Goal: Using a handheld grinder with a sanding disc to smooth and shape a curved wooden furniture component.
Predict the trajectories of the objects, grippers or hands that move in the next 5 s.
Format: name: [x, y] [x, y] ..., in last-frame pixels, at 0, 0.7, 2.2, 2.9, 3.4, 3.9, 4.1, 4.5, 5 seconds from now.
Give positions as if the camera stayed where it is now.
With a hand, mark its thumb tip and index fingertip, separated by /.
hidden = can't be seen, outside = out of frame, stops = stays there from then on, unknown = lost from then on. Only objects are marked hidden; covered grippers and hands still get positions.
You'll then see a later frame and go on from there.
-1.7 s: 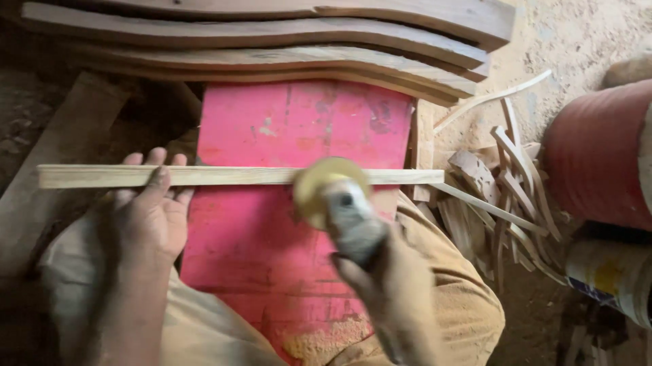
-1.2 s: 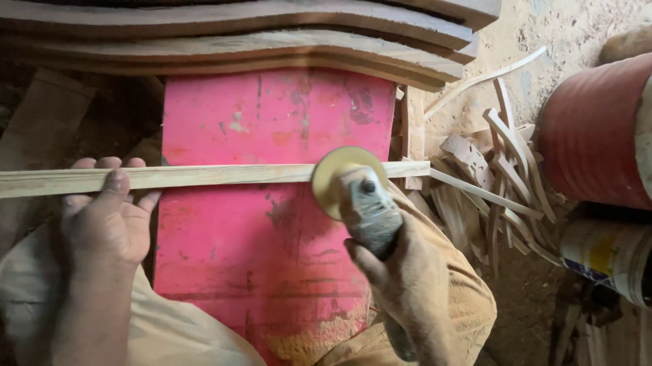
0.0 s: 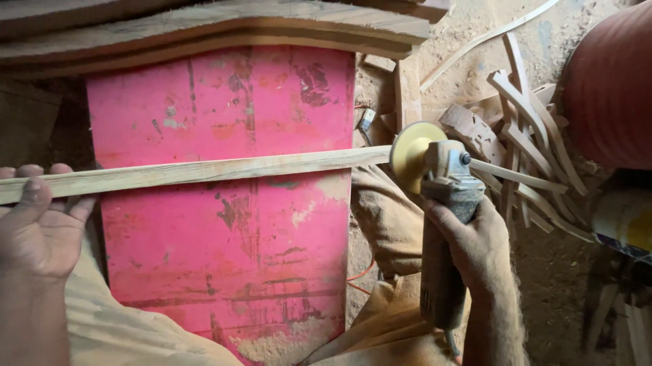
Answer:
angle grinder with yellow sanding disc: [448, 203] [451, 248] [112, 239] [324, 226] [432, 218] [462, 229] [429, 237] [199, 273] [41, 304]
thin curved pale wooden slat: [188, 173] [150, 160] [97, 149] [110, 153] [131, 158] [102, 174] [125, 166] [50, 213] outside
left hand: [44, 187]/[14, 188] outside outside outside outside outside outside outside outside
right hand: [432, 208]/[449, 198] [438, 264]/[446, 237] [87, 294]/[125, 221] [300, 246]/[322, 212] [420, 217]/[425, 209] [460, 227]/[453, 220] [422, 257]/[421, 224] [197, 346]/[211, 236] outside/[64, 260]

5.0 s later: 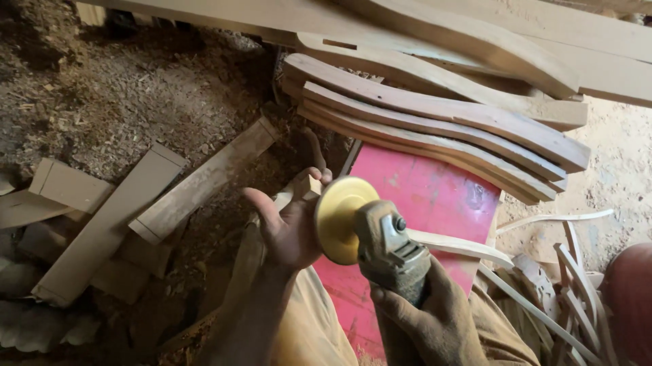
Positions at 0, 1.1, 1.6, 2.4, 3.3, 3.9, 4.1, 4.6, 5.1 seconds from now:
angle grinder with yellow sanding disc: [392, 266] [498, 312] [542, 336] [530, 333] [383, 236] [460, 273] [475, 284] [515, 294] [562, 318]
thin curved pale wooden slat: [405, 234] [362, 227] [351, 236] [377, 208] [397, 204] [387, 214] [378, 219] [353, 223] [356, 227]
left hand: [245, 192]/[319, 176] [291, 194]/[278, 179] [252, 192]/[255, 193] [269, 169]/[275, 155] [303, 173]/[307, 167] [276, 187]/[280, 164] [267, 190]/[271, 167] [249, 192]/[251, 186] [248, 195]/[246, 194]
right hand: [380, 295]/[392, 252] [481, 318]/[499, 314] [534, 331]/[536, 334] [527, 352]/[524, 326] [365, 274]/[386, 231] [450, 296]/[453, 262] [466, 297]/[469, 277] [509, 296]/[507, 292] [554, 306]/[549, 314]

